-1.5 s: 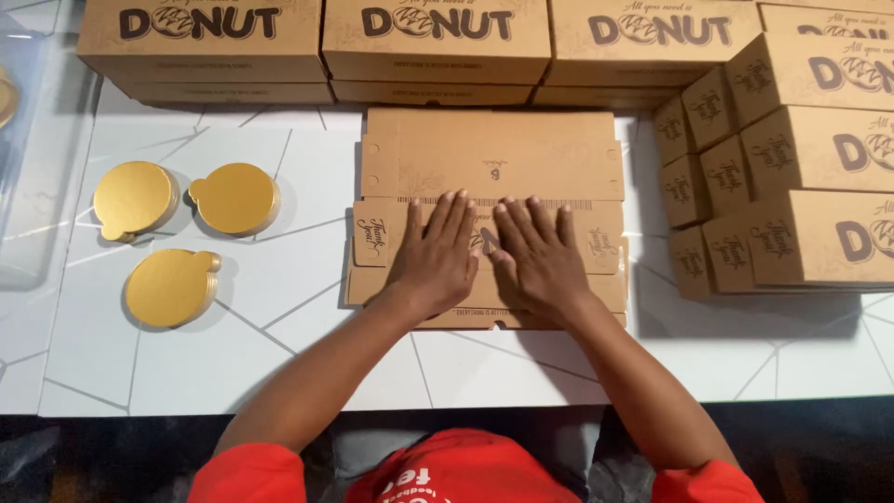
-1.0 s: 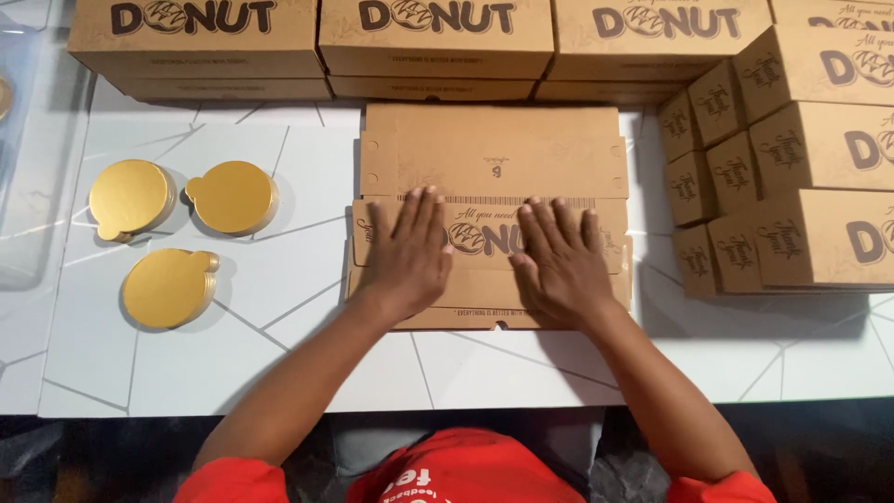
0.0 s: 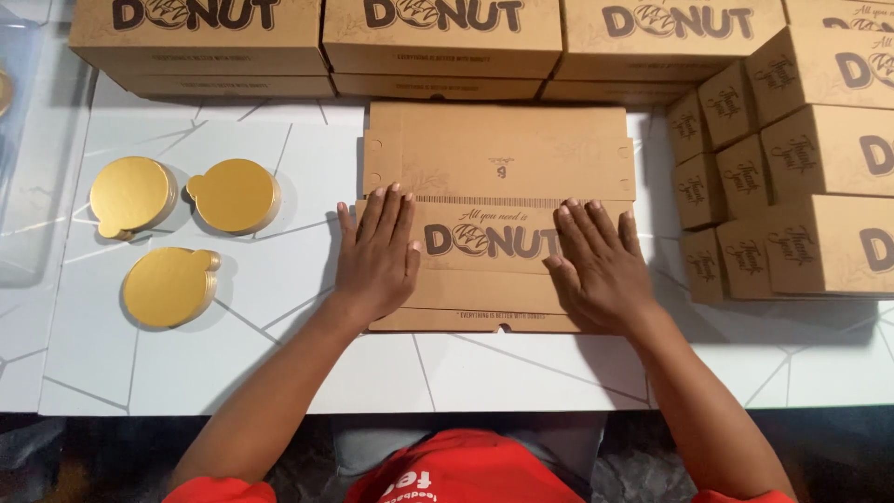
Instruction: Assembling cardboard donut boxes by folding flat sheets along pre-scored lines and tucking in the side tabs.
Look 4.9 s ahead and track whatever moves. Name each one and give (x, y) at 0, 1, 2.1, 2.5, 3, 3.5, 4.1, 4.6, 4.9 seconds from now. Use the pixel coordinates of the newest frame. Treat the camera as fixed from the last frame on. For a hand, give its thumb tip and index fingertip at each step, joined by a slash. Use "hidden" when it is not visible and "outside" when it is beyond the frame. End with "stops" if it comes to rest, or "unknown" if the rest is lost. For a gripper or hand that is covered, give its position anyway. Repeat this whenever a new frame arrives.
left hand: (415, 244)/(409, 199) (484, 283)/(485, 231) (477, 313)/(461, 219) (438, 292)/(420, 212) (405, 274)/(403, 191) (361, 217)/(373, 177) (374, 164)/(372, 156) (383, 162)/(362, 145) (387, 164)/(372, 133)
right hand: (550, 257)/(562, 215) (500, 295)/(516, 228) (513, 310)/(524, 221) (547, 292)/(564, 218) (569, 285)/(568, 216) (637, 218)/(658, 167) (611, 168)/(609, 153) (604, 176)/(615, 157) (602, 169)/(617, 161)

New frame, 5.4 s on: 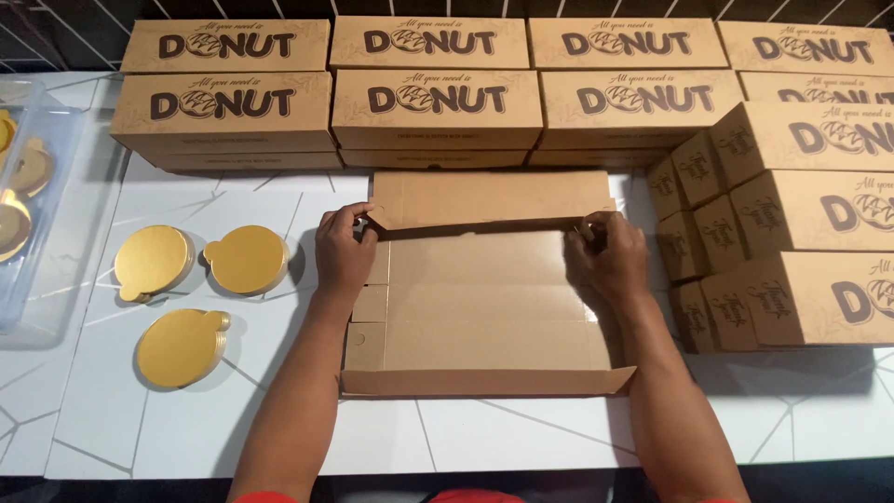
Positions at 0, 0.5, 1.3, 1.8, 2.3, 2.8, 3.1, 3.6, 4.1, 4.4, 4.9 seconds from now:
left hand: (367, 228)/(370, 210) (375, 214)/(367, 214) (367, 233)/(361, 215) (368, 231)/(365, 214) (364, 231)/(374, 204) (380, 245)/(380, 208) (391, 233)/(385, 219) (398, 223)/(394, 223) (395, 224)/(388, 221) (398, 231)/(370, 213) (399, 229)/(368, 215)
right hand: (573, 236)/(590, 220) (588, 231)/(586, 207) (568, 240)/(578, 201) (567, 241)/(574, 200) (568, 243)/(575, 200) (568, 232)/(575, 200) (562, 230)/(568, 216) (562, 228)/(566, 225) (563, 227)/(560, 220) (570, 230)/(587, 211) (576, 240)/(607, 225)

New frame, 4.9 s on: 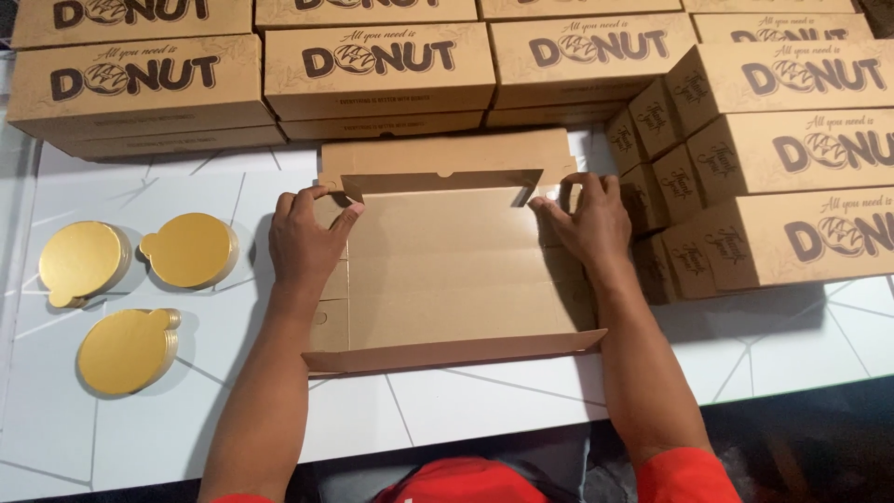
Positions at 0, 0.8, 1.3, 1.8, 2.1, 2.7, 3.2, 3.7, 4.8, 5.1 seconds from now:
brown cardboard donut box sheet: (450, 270) (446, 280) (445, 286) (445, 287) (444, 288) (444, 284) (445, 278) (447, 271) stops
left hand: (355, 205)/(321, 192) (340, 209)/(317, 210) (336, 212)/(320, 218) (330, 203)/(341, 199) (348, 238)/(341, 199) (360, 246)/(354, 210) (362, 253)/(353, 216) (345, 288)/(312, 265) (381, 289)/(372, 240) (366, 291)/(351, 252)
right hand: (540, 201)/(569, 184) (528, 209)/(560, 191) (527, 215)/(552, 185) (533, 226)/(522, 184) (541, 207)/(524, 185) (516, 254)/(509, 210) (522, 285)/(516, 209) (539, 263)/(543, 221) (535, 270)/(526, 213) (539, 277)/(533, 217)

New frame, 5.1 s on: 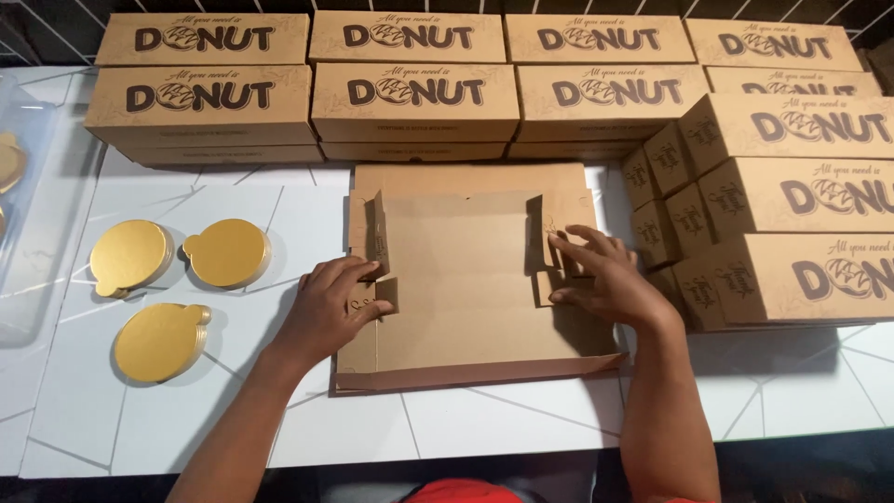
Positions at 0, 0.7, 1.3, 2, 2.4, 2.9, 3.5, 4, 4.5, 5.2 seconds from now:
brown cardboard donut box sheet: (471, 289) (475, 293) (473, 270) (465, 262) (469, 264) (466, 264) (472, 264) stops
left hand: (389, 302)/(377, 265) (355, 336)/(349, 302) (357, 359)/(355, 299) (363, 347)/(361, 294) (383, 352)/(398, 310) (390, 333)/(383, 323) (394, 341)/(368, 270) (397, 325)/(387, 291) (401, 320)/(384, 280) (415, 297)/(422, 256)
right hand: (554, 302)/(551, 244) (589, 326)/(598, 282) (588, 320)/(588, 274) (570, 335)/(558, 303) (559, 342)/(541, 302) (578, 333)/(573, 328) (578, 334)/(597, 315) (568, 322)/(561, 302) (564, 316)/(573, 246) (535, 304)/(531, 250)

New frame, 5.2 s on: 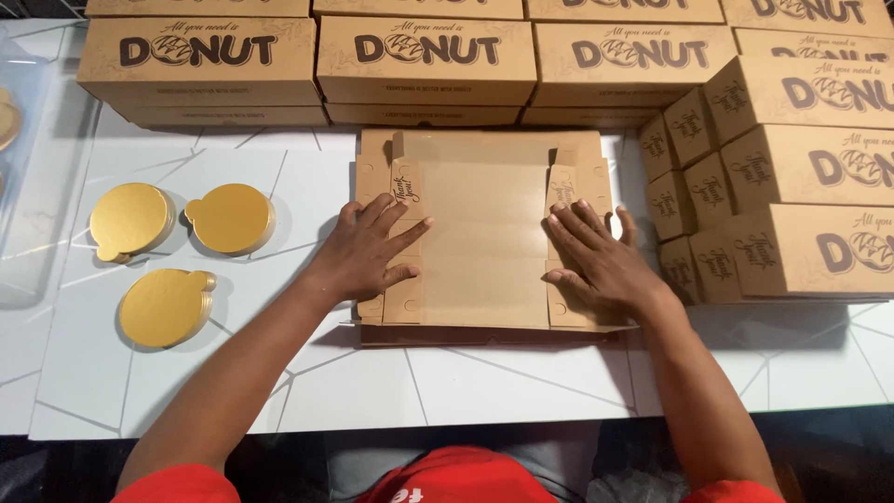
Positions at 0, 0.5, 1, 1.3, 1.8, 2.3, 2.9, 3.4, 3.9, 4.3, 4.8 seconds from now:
left hand: (422, 267)/(430, 225) (418, 221)/(397, 153) (399, 196)/(402, 170) (397, 197)/(400, 174) (380, 238)/(395, 212) (413, 302)/(409, 236) (411, 286)/(412, 239) (416, 294)/(410, 241) (416, 316)/(410, 243) (395, 264)/(397, 226) (411, 309)/(419, 285)
right hand: (544, 275)/(542, 221) (544, 235)/(555, 187) (557, 198)/(550, 168) (575, 211)/(556, 183) (569, 231)/(555, 196) (568, 293)/(564, 215) (569, 295)/(568, 222) (566, 285)/(563, 221) (556, 303)/(561, 220) (571, 268)/(569, 215) (582, 342)/(580, 289)

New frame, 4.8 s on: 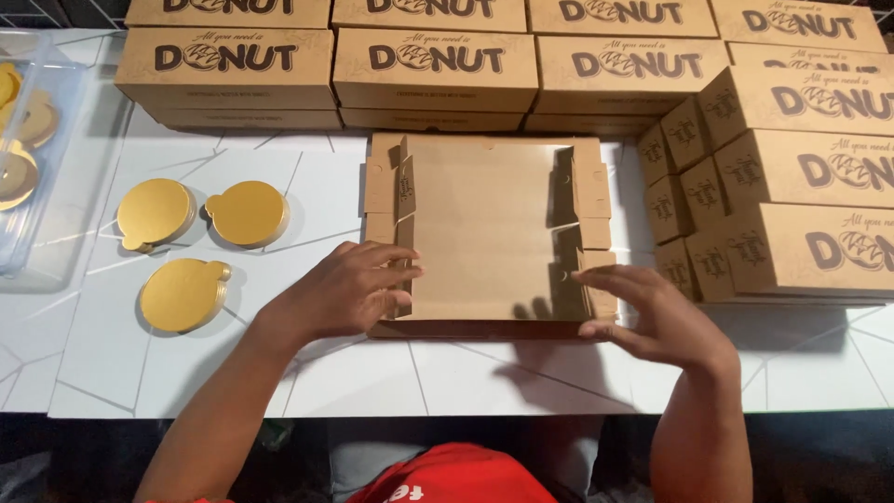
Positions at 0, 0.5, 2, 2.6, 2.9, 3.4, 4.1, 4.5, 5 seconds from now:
left hand: (415, 299)/(423, 278) (390, 341)/(409, 303) (414, 309)/(423, 301) (399, 312)/(410, 307) (400, 315)/(411, 305) (379, 331)/(434, 290) (358, 309)/(373, 290) (363, 303)/(387, 286) (373, 315)/(370, 287)
right hand: (579, 334)/(578, 284) (593, 325)/(568, 296) (585, 305)/(570, 298) (577, 304)/(568, 298) (579, 307)/(571, 300) (577, 325)/(564, 288) (581, 330)/(588, 324) (440, 351)/(437, 334) (420, 347)/(418, 339)

